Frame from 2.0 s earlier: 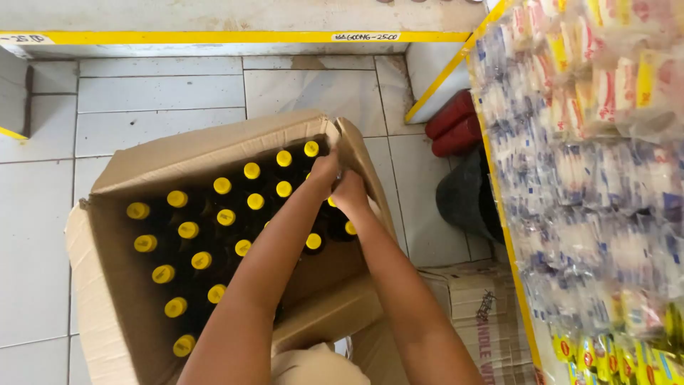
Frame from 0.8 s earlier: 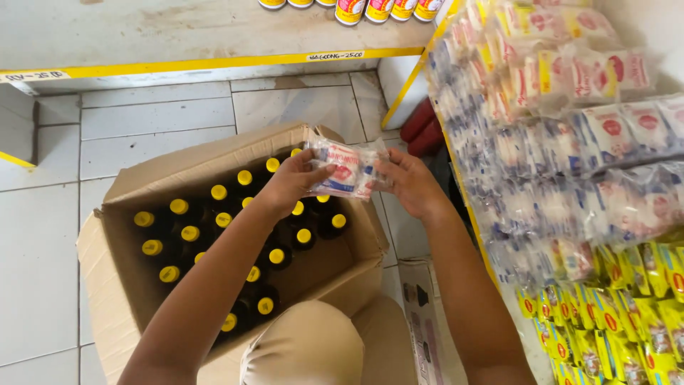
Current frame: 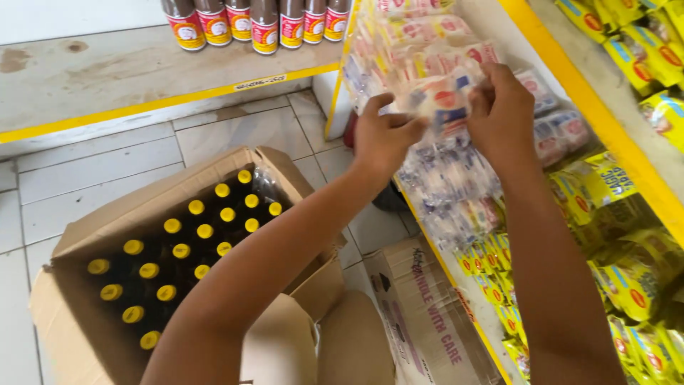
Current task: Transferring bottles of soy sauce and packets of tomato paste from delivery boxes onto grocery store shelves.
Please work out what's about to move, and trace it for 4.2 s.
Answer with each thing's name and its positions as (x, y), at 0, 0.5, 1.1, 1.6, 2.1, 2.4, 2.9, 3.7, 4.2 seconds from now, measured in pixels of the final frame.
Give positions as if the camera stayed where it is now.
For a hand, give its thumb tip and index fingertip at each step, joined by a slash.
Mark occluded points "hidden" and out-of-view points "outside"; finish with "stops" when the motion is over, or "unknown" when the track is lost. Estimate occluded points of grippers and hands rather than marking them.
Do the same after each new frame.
white, red and blue seasoning packet: (440, 103) (503, 88) (525, 88) hidden hidden hidden hidden hidden hidden
white, red and blue seasoning packet: (267, 187) (267, 187) (267, 187) (271, 192) (275, 194) (277, 191) (282, 206) (342, 178) (484, 52)
left hand: (424, 121)/(394, 98) (493, 110)/(470, 91) (399, 108)/(386, 88) (259, 185)/(251, 173) (263, 191)/(259, 182) (264, 184)/(261, 184) (280, 168)/(278, 167) (326, 182)/(325, 165) (471, 60)/(451, 41)
right hand: (473, 95)/(482, 71) (520, 93)/(538, 60) (475, 119)/(481, 82) (272, 202)/(274, 200) (270, 209)/(267, 196) (274, 209)/(277, 197) (277, 202)/(269, 186) (352, 211)/(334, 166) (497, 61)/(504, 60)

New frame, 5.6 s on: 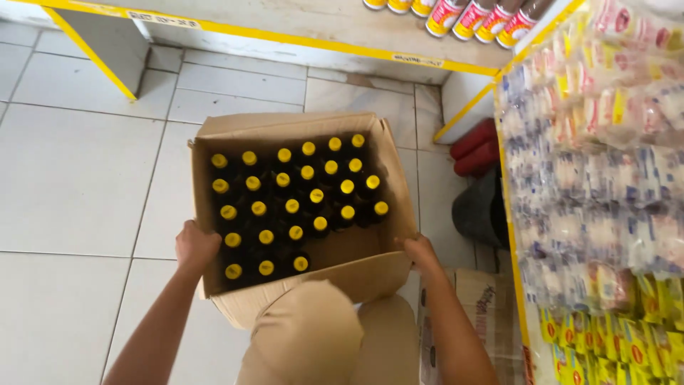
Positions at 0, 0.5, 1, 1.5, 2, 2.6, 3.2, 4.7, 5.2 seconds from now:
open cardboard box: (302, 212) (308, 211) (303, 212) (265, 185) (254, 178) (251, 177) (256, 188) (250, 184) (250, 184)
yellow-capped soy sauce bottle: (221, 165) (221, 165) (221, 165) (221, 165) (221, 165) (221, 165) (221, 165) (168, 108) (123, 23)
left hand: (214, 236)/(192, 225) (210, 223)/(206, 231) (185, 225)/(184, 213) (147, 185)/(144, 174) (141, 178)/(142, 168) (147, 181)/(139, 170) (156, 184)/(150, 184) (186, 131)/(169, 107) (143, 29)/outside
right hand: (397, 237)/(406, 235) (419, 247)/(419, 243) (421, 256)/(414, 247) (376, 230)/(376, 217) (359, 207)/(371, 199) (340, 196)/(326, 192) (296, 182)/(297, 173) (170, 113)/(157, 93) (154, 66)/(119, 0)

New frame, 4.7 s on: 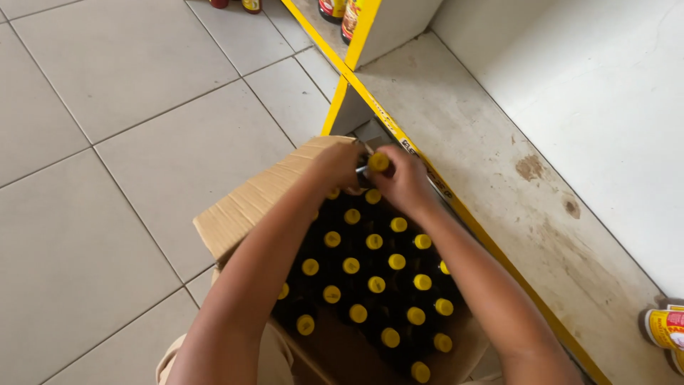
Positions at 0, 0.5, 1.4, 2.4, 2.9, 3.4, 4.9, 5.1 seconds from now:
yellow-capped soy sauce bottle: (370, 171) (434, 109) (464, 17) (466, 41) stops
yellow-capped soy sauce bottle: (372, 200) (372, 200) (372, 200) (375, 204) (380, 193) (432, 157) (487, 56) (487, 56)
left hand: (357, 192)/(363, 165) (437, 121)/(436, 82) (432, 53)/(440, 9) (370, 209)/(366, 203) (383, 213)/(379, 179) (434, 177)/(428, 131) (453, 103)/(445, 89) (411, 154)/(409, 146)
right hand: (367, 175)/(374, 154) (410, 146)/(439, 91) (437, 45)/(465, 25) (383, 207)/(375, 200) (387, 197)/(389, 178) (440, 175)/(449, 143) (482, 91)/(514, 80) (439, 152)/(447, 145)

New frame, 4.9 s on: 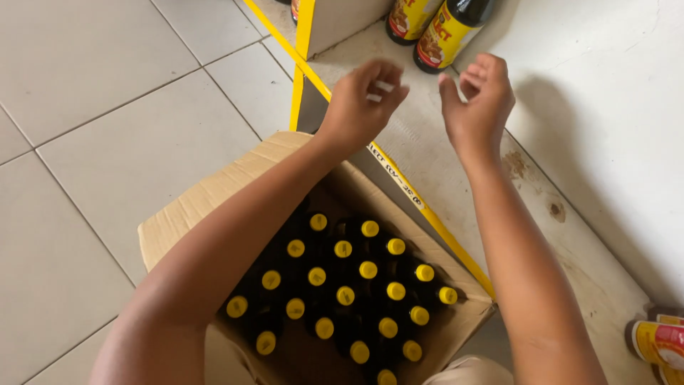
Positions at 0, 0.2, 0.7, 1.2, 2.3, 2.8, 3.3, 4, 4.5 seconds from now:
yellow-capped soy sauce bottle: (368, 232) (368, 232) (359, 219) (359, 214) (472, 69) (484, 51) (482, 68) stops
yellow-capped soy sauce bottle: (394, 250) (394, 250) (394, 250) (394, 250) (394, 250) (394, 250) (394, 250) (371, 238) (374, 236)
left hand: (406, 90)/(398, 74) (366, 147)/(365, 138) (354, 208)/(351, 200) (355, 218)/(357, 202) (452, 95)/(452, 42) (433, 74)/(441, 58) (411, 105)/(416, 75) (360, 242)/(363, 236) (367, 250)/(378, 216)
right hand: (440, 76)/(475, 63) (388, 146)/(396, 138) (361, 226)/(360, 203) (360, 218)/(368, 205) (425, 103)/(454, 84) (439, 79)/(470, 73) (445, 101)/(479, 86) (377, 244)/(377, 229) (387, 237)/(386, 225)

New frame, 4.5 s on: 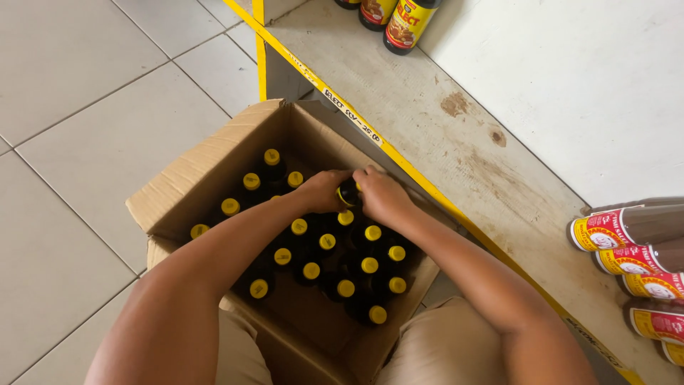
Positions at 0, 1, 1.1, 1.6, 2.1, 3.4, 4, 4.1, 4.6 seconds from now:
yellow-capped soy sauce bottle: (349, 192) (440, 37) (442, 33) (445, 26) stops
yellow-capped soy sauce bottle: (394, 207) (394, 207) (394, 207) (394, 207) (394, 207) (388, 193) (457, 101) (475, 59) (472, 54)
left hand: (347, 211)/(353, 178) (430, 66)/(435, 15) (431, 66)/(435, 12) (424, 56)/(422, 15) (378, 109)/(370, 97) (385, 219)/(393, 183) (439, 133)/(438, 87) (456, 90)/(452, 41) (448, 82)/(443, 42)
right hand: (363, 194)/(359, 183) (408, 71)/(435, 47) (409, 64)/(436, 41) (426, 58)/(445, 44) (421, 121)/(435, 108) (399, 201)/(400, 186) (412, 150)/(443, 104) (427, 103)/(463, 70) (439, 85)/(466, 59)

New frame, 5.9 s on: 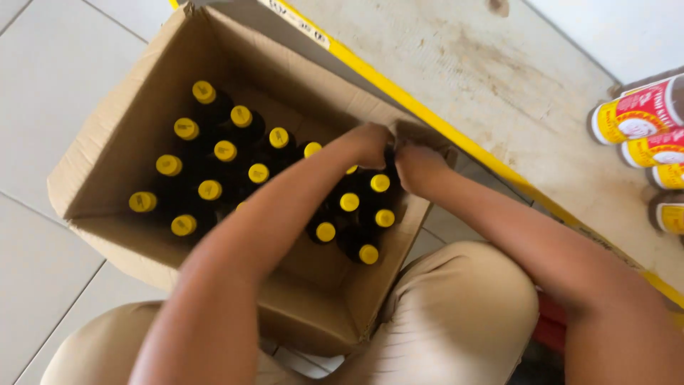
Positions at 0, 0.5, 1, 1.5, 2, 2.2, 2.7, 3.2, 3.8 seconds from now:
yellow-capped soy sauce bottle: (390, 156) (392, 151) (407, 139) outside outside outside stops
yellow-capped soy sauce bottle: (208, 98) (208, 98) (208, 98) (208, 98) (208, 98) (208, 98) (208, 98) (219, 100) (221, 74)
left hand: (382, 165)/(393, 145) (386, 171)/(386, 146) (397, 174)/(414, 99) outside outside outside (322, 42)/(316, 32) (230, 113)/(229, 103) (238, 100)/(226, 71)
right hand: (407, 174)/(405, 169) (403, 167)/(399, 154) (437, 150)/(437, 111) (444, 3)/outside outside outside (390, 44)/(404, 26) (219, 111)/(213, 86) (221, 87)/(212, 57)

